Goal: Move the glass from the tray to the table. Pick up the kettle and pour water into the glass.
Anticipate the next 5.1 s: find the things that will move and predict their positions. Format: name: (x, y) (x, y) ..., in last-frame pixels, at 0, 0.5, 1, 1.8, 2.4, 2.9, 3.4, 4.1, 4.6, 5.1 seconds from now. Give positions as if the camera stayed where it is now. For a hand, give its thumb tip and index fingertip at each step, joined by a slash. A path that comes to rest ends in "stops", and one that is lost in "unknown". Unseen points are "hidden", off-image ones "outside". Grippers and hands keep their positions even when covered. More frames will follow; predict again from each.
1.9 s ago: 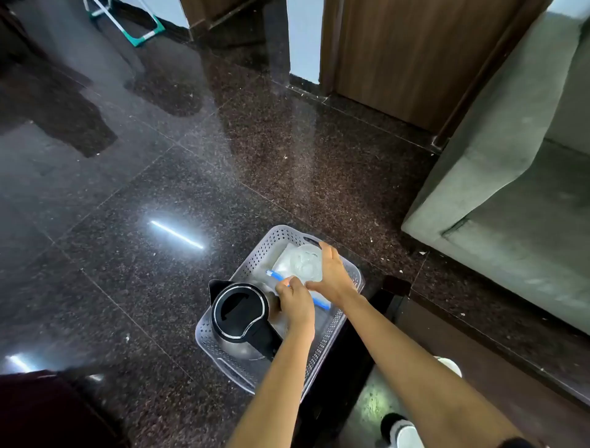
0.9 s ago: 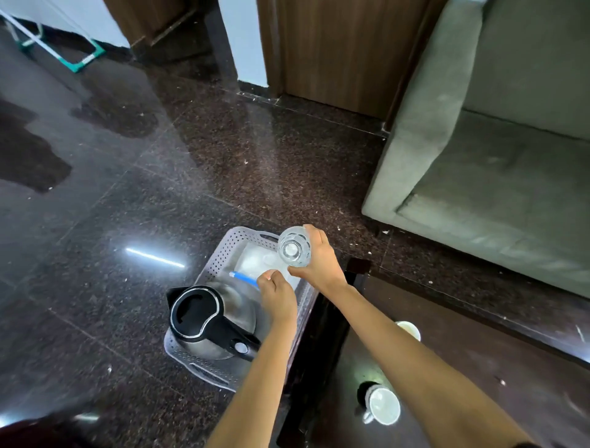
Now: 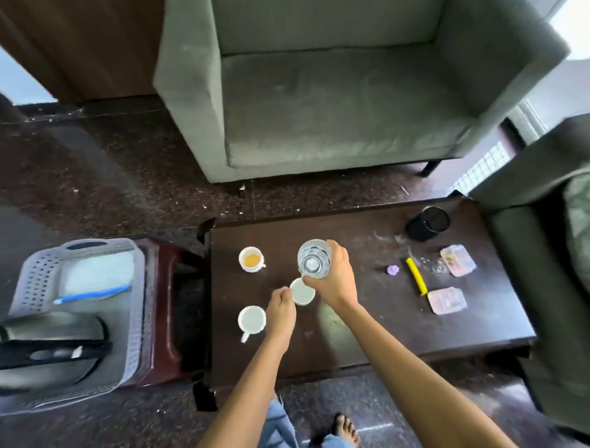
clear drinking glass: (314, 260) (362, 295) stops
steel kettle with black lid and handle: (46, 352) (46, 352) (46, 352) (46, 352) (63, 341) (62, 341) (64, 303) (293, 274) (406, 324) (416, 340)
left hand: (289, 290)/(292, 289) (340, 321)/(343, 321) (339, 321)/(342, 322) (195, 314)/(208, 311) (71, 399)/(90, 386) (53, 406)/(72, 392) (60, 380)/(84, 368) (227, 310)/(240, 313) (352, 321)/(361, 321) (387, 333)/(394, 339)
right hand: (303, 278)/(323, 244) (358, 314)/(371, 283) (360, 318)/(374, 287) (208, 277)/(209, 256) (12, 348)/(43, 351) outside/(51, 359) (15, 294)/(51, 313) (325, 277)/(339, 309) (462, 318)/(471, 354) (444, 321)/(473, 355)

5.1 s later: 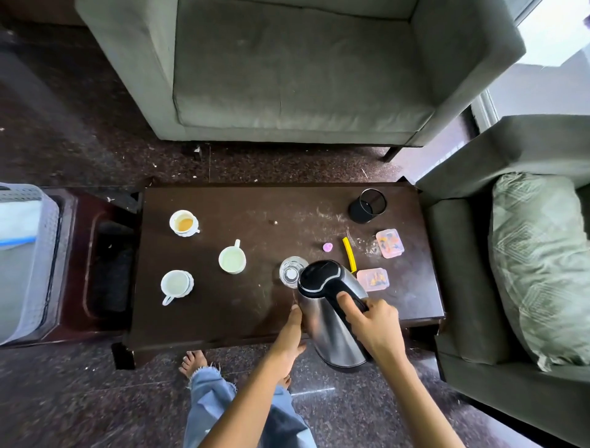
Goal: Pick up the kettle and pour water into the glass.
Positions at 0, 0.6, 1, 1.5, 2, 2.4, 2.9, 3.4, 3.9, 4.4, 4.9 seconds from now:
steel kettle with black lid and handle: (334, 312) (334, 314) (333, 315) (338, 317) (340, 321) stops
left hand: (297, 303)/(307, 309) (292, 303)/(314, 319) (294, 306)/(318, 322) (298, 306)/(317, 318) (298, 307)/(320, 323) (297, 310)/(319, 328) stops
right hand: (339, 294)/(361, 326) (322, 294)/(346, 315) (321, 292)/(347, 309) (323, 287)/(345, 304) (322, 289)/(344, 305) (323, 290)/(344, 304) (321, 289)/(342, 303) (320, 283)/(342, 298) stops

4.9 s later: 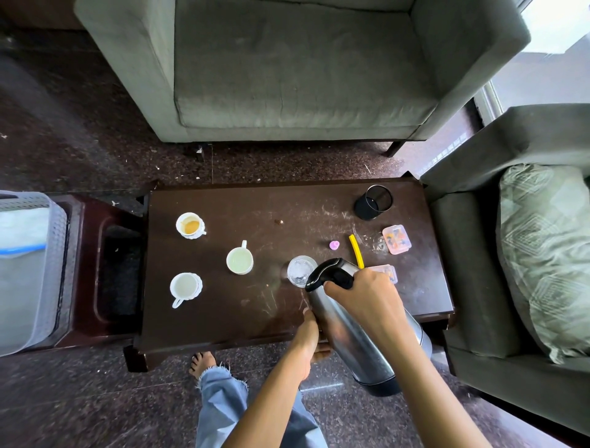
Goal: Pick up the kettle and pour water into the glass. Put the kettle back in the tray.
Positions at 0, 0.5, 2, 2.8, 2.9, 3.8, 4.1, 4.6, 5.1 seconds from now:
steel kettle with black lid and handle: (352, 325) (347, 327) (313, 291) (127, 243) (106, 247) (44, 285) (35, 288) (19, 293) outside
left hand: (307, 308)/(331, 328) (305, 308)/(329, 329) (247, 285)/(261, 283) outside outside outside outside outside (77, 288)/(96, 281)
right hand: (330, 280)/(354, 293) (332, 284)/(355, 300) (334, 328)/(341, 347) outside/(27, 297) outside/(9, 292) outside outside outside (107, 249)/(113, 237)

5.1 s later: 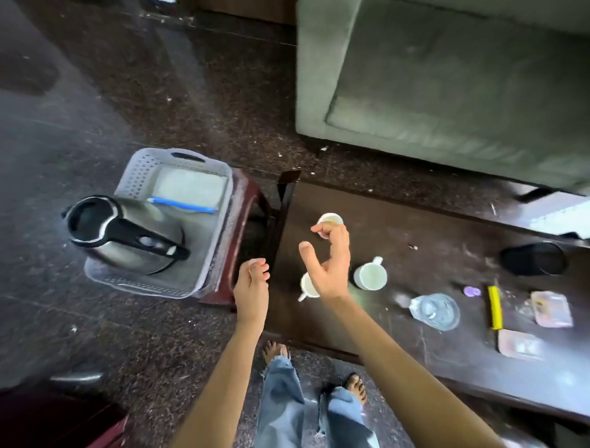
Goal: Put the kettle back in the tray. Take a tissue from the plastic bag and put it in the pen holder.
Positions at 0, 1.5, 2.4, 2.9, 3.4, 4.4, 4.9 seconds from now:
clear drinking glass: (435, 311) (440, 269) (442, 232) stops
left hand: (253, 263)/(265, 261) (401, 269)/(406, 272) (414, 252)/(417, 252) (403, 252)/(406, 254) (311, 245)/(315, 247) (197, 212)/(194, 208) (184, 219)/(190, 221)
right hand: (306, 241)/(313, 231) (431, 286)/(451, 256) (434, 243)/(459, 218) (432, 240)/(464, 218) (359, 241)/(368, 220) (217, 203)/(213, 187) (199, 215)/(200, 206)

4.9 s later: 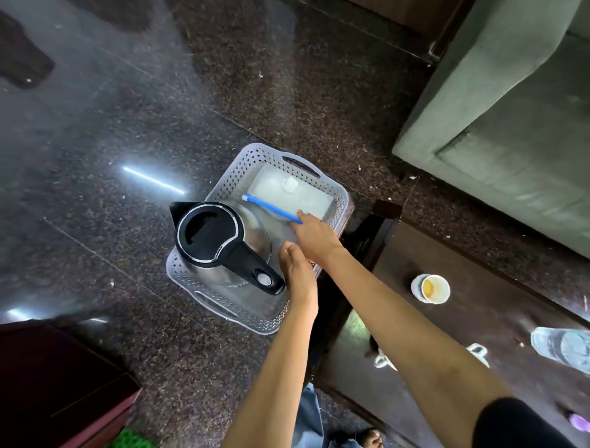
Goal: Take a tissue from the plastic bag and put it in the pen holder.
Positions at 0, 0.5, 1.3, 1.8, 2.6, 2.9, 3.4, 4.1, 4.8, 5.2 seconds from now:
clear plastic bag with blue zipper: (289, 196) (350, 201) outside outside outside outside outside outside outside outside
stack of white tissues: (291, 193) (338, 200) outside outside outside outside outside outside outside outside
left hand: (288, 243)/(286, 241) (384, 240)/(329, 211) outside outside outside outside outside outside (519, 399)/(511, 401) (547, 431)/(529, 404)
right hand: (296, 236)/(295, 223) (383, 250)/(379, 245) outside outside outside outside outside outside outside outside

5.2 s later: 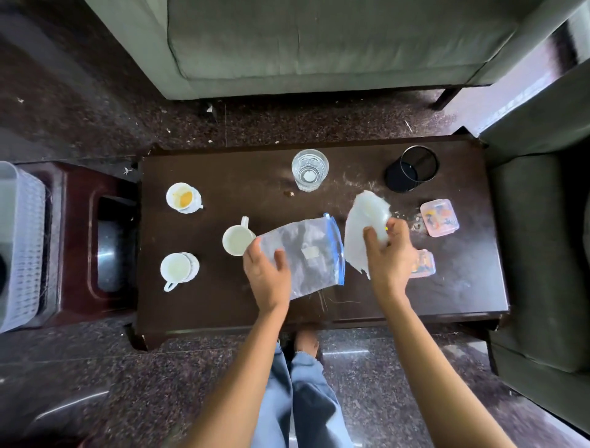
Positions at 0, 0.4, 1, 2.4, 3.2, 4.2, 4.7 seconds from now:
clear plastic bag with blue zipper: (301, 257) (237, 281) stops
stack of white tissues: (366, 231) (294, 237) (279, 234) (267, 234) (272, 242) stops
left hand: (276, 249)/(261, 237) (277, 226)/(305, 226) (282, 234)/(283, 220) (255, 222)/(270, 227) (241, 221)/(252, 221) (243, 234)/(247, 224) (241, 237)/(247, 226)
right hand: (372, 229)/(383, 228) (296, 252)/(304, 226) (301, 230)/(301, 217) (261, 238)/(281, 232) (306, 219)/(303, 237) (307, 236)/(319, 225) (311, 230)/(301, 215)

